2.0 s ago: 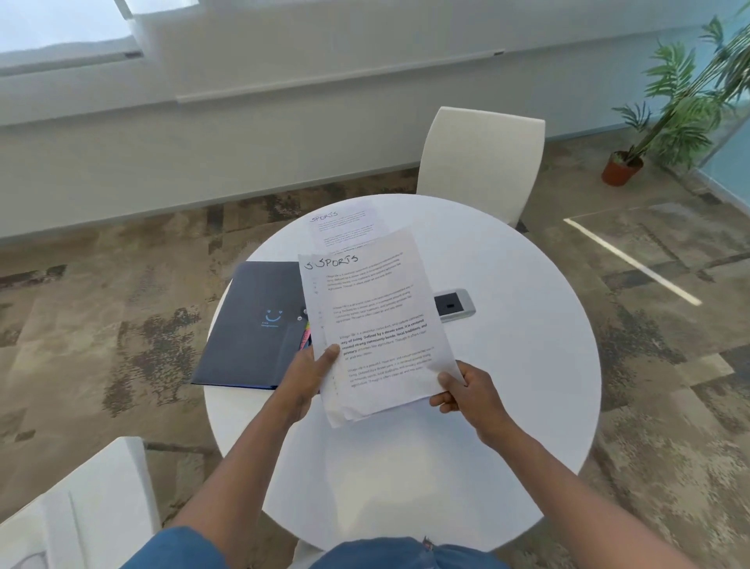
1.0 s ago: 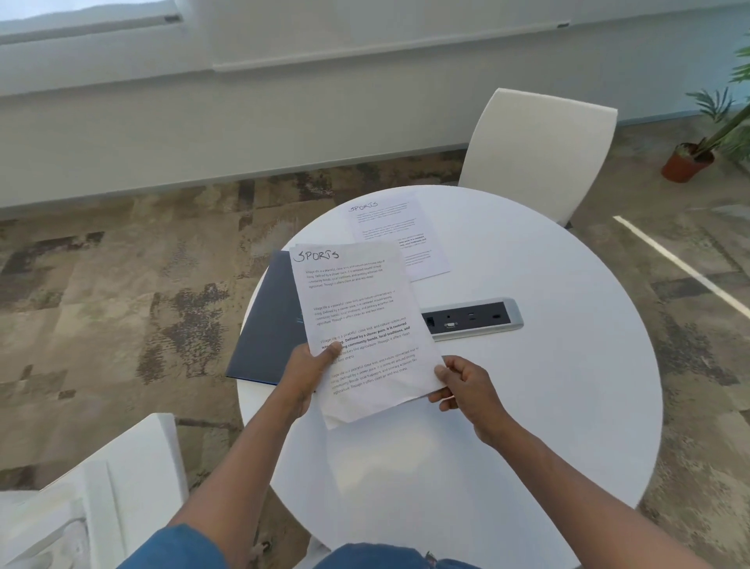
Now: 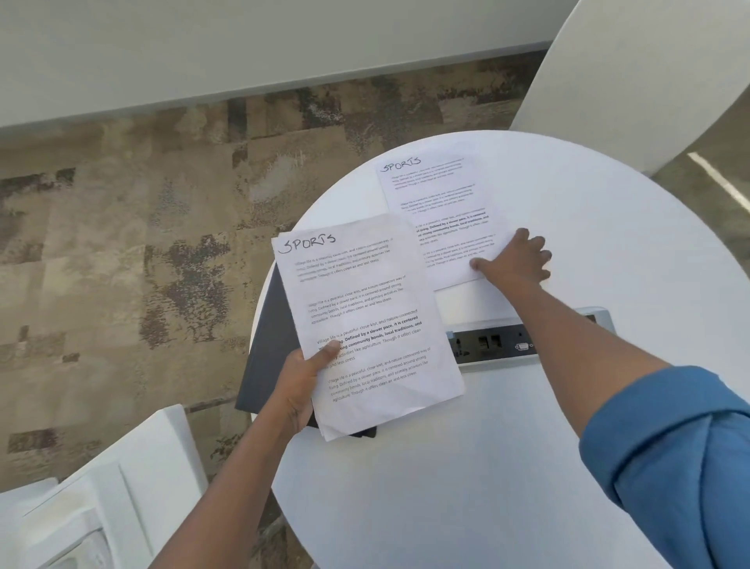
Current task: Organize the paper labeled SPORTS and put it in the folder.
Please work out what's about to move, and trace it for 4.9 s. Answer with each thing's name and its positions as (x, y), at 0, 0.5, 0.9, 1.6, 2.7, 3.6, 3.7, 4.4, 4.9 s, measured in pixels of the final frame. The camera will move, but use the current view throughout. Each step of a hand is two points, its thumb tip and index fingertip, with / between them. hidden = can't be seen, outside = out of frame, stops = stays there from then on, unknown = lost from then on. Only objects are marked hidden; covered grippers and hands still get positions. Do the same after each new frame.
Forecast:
stack of SPORTS papers: (366, 323) (346, 338) (380, 383) (458, 458) (580, 466) (577, 507) (575, 496) (588, 507) (581, 504)
single SPORTS paper sheet: (444, 216) (457, 241) (528, 275) (535, 447) hidden hidden hidden hidden hidden
left hand: (337, 347)/(340, 339) (322, 361)/(327, 351) (355, 403)/(356, 395) (444, 455)/(449, 443) (503, 494)/(505, 471) (511, 517)/(507, 493) (509, 518)/(503, 500) (544, 552)/(537, 522) (505, 531)/(512, 547)
right hand: (474, 265)/(516, 245) (513, 277)/(514, 277) (558, 334)/(559, 326) (567, 491)/(562, 492) (648, 502)/(650, 479) (638, 529)/(637, 532) (631, 532)/(622, 530) (599, 538)/outside (611, 541)/(609, 566)

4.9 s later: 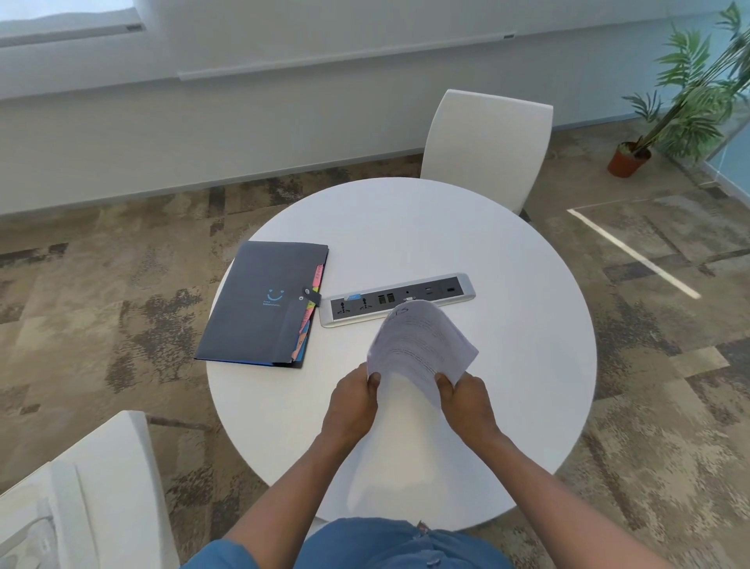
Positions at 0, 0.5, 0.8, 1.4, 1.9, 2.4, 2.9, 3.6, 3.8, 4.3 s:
stack of SPORTS papers: (418, 348) (398, 351) (387, 349) (384, 331) (375, 322) (364, 317) (330, 300) (312, 301) (307, 300) (308, 297)
left hand: (372, 371)/(378, 384) (348, 355)/(350, 373) (339, 351)/(346, 364) (288, 325)/(275, 316) (295, 329)/(276, 313) (270, 317)/(268, 318) (253, 329)/(262, 333) (258, 325)/(267, 332) (258, 326)/(270, 330) (264, 322)/(275, 330)
right hand: (442, 375)/(443, 391) (437, 365)/(435, 369) (421, 362)/(420, 360) (411, 344)/(411, 343) (402, 334)/(400, 333) (394, 327)/(392, 328) (363, 311)/(362, 312) (343, 309)/(345, 311) (332, 305)/(331, 306) (335, 308)/(331, 311)

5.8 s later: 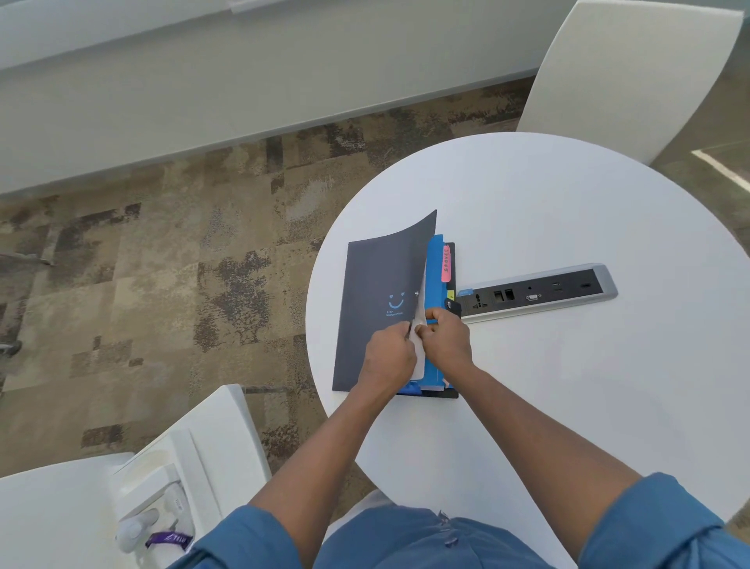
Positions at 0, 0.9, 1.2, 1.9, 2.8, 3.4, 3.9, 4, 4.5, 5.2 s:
dark folder with smiley logo: (389, 313) (402, 320) (402, 320) (402, 320) (401, 320) (401, 322) (403, 324) (405, 321) (421, 241) (439, 217)
left hand: (410, 327)/(409, 326) (445, 362)/(441, 363) (430, 363)/(434, 336) (434, 372)/(431, 320) (435, 370)/(435, 314) (402, 351)/(391, 315) (361, 340)/(344, 328) (359, 335)/(349, 327) (372, 251)/(365, 247) (408, 242)/(395, 224)
right hand: (421, 323)/(425, 315) (465, 340)/(464, 330) (459, 334)/(457, 319) (461, 351)/(448, 317) (459, 343)/(445, 315) (457, 359)/(468, 333) (453, 362)/(460, 342) (459, 357)/(462, 333) (475, 269)/(480, 243) (493, 243)/(494, 236)

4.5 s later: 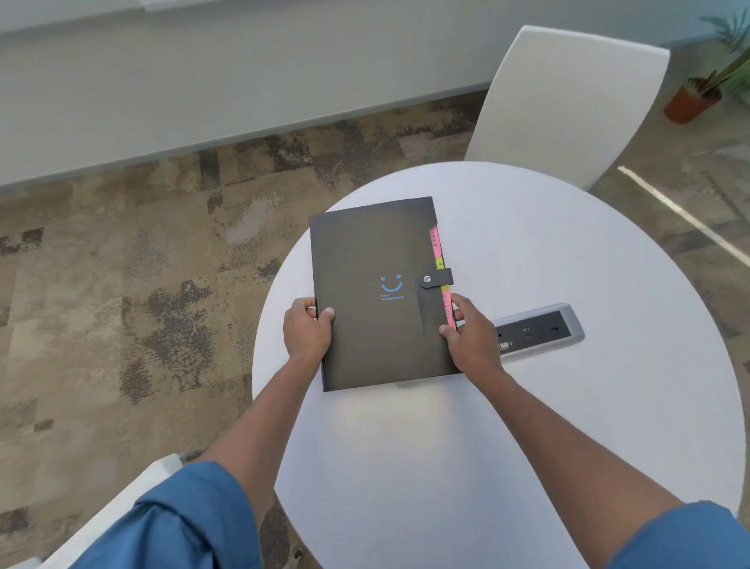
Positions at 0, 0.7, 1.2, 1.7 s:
dark folder with smiley logo: (383, 293) (400, 259) stops
left hand: (328, 306)/(319, 301) (368, 290)/(352, 268) (377, 302)/(362, 271) (381, 308)/(364, 279)
right hand: (445, 323)/(448, 293) (459, 287)/(459, 278) (426, 304)/(426, 274) (418, 317)/(423, 283)

